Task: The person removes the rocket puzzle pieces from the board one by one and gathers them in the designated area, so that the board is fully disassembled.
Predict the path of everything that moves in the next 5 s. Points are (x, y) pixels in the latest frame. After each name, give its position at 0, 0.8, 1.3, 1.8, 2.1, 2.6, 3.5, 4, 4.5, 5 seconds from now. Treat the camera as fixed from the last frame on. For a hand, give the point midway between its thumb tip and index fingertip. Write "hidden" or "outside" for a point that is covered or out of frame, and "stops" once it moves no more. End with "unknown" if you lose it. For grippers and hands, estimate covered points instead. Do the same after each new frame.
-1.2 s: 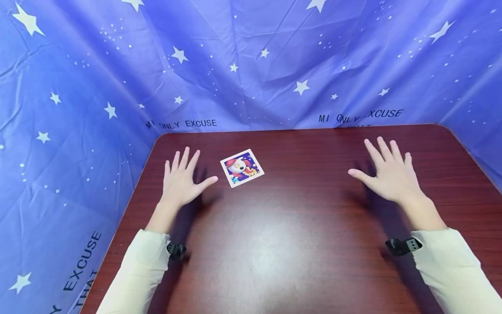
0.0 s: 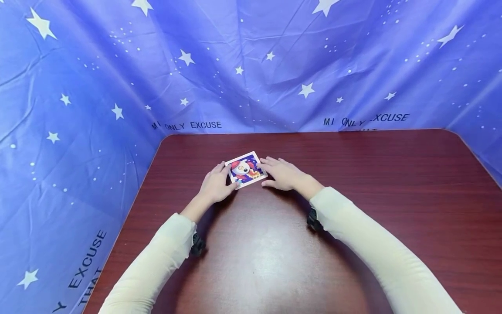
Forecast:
square wooden puzzle board: (246, 170) (244, 170) (246, 170) (256, 177) (265, 184) (282, 199) (287, 208) (289, 210) stops
left hand: (237, 174) (242, 175) (244, 177) (252, 184) (260, 191) (274, 204) (279, 214) (282, 216) (280, 213) (291, 224)
right hand: (263, 174) (256, 170) (256, 172) (266, 180) (277, 189) (295, 206) (301, 216) (304, 218) (307, 212) (308, 201)

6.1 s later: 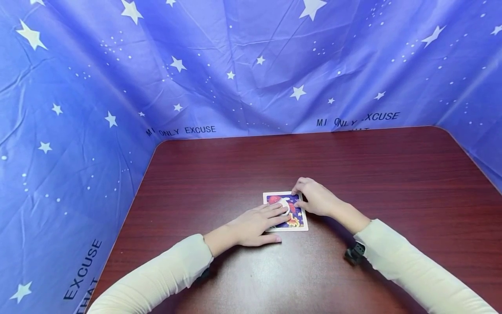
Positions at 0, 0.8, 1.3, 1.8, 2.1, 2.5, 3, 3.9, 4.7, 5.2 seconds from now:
dark blue corner puzzle piece: (295, 200) (295, 199) (296, 199) (296, 199) (295, 200) (297, 200) (301, 199) (324, 197) (346, 194) (351, 192)
right hand: (298, 201) (298, 201) (297, 200) (300, 198) (299, 198) (300, 198) (306, 196) (332, 193) (352, 189) (357, 188)

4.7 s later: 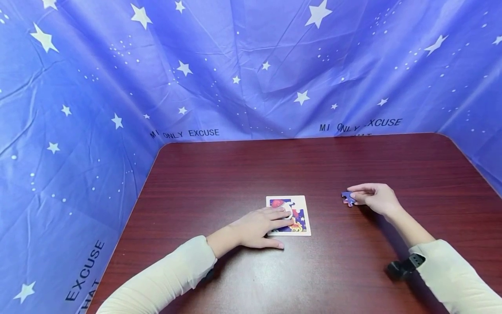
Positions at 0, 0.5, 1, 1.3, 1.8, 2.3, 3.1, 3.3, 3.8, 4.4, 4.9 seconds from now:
right hand: (355, 193) (359, 192) (362, 192) (364, 193) (359, 190) (326, 192) (296, 201) stops

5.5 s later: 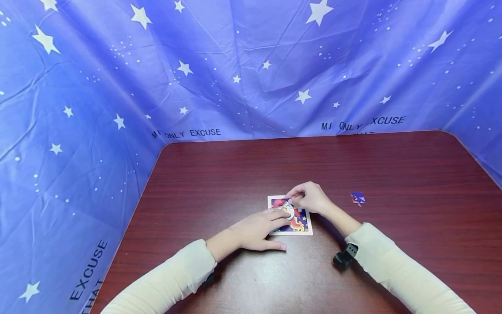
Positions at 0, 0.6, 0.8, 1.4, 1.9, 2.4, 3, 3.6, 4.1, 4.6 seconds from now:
red, white and blue puzzle piece: (288, 202) (287, 202) (287, 201) (287, 201) (290, 201) (302, 201) (324, 199) (336, 191) (339, 196) (339, 196)
right hand: (293, 200) (292, 199) (293, 199) (293, 199) (298, 198) (309, 197) (330, 195) (343, 188) (345, 192) (347, 193)

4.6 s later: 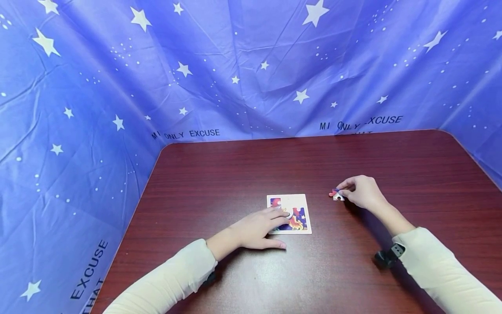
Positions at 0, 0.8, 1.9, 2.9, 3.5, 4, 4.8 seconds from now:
right hand: (344, 192) (344, 192) (343, 192) (303, 195) (284, 199) (282, 202) (279, 203)

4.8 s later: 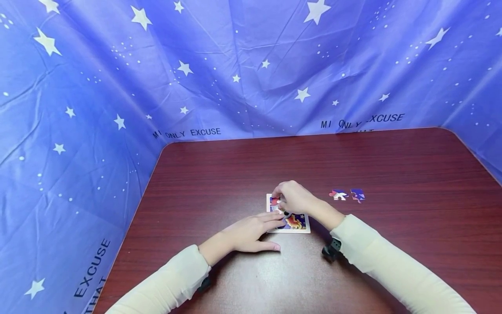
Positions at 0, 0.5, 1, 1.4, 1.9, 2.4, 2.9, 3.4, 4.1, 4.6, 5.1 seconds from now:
red and blue corner puzzle piece: (275, 201) (275, 202) (275, 200) (274, 200) (274, 201) (272, 201) (279, 198) (288, 198) (305, 196) (314, 192) (317, 192)
right hand: (281, 202) (281, 203) (280, 200) (280, 200) (277, 199) (276, 200) (281, 196) (291, 196) (308, 193) (318, 189) (322, 188)

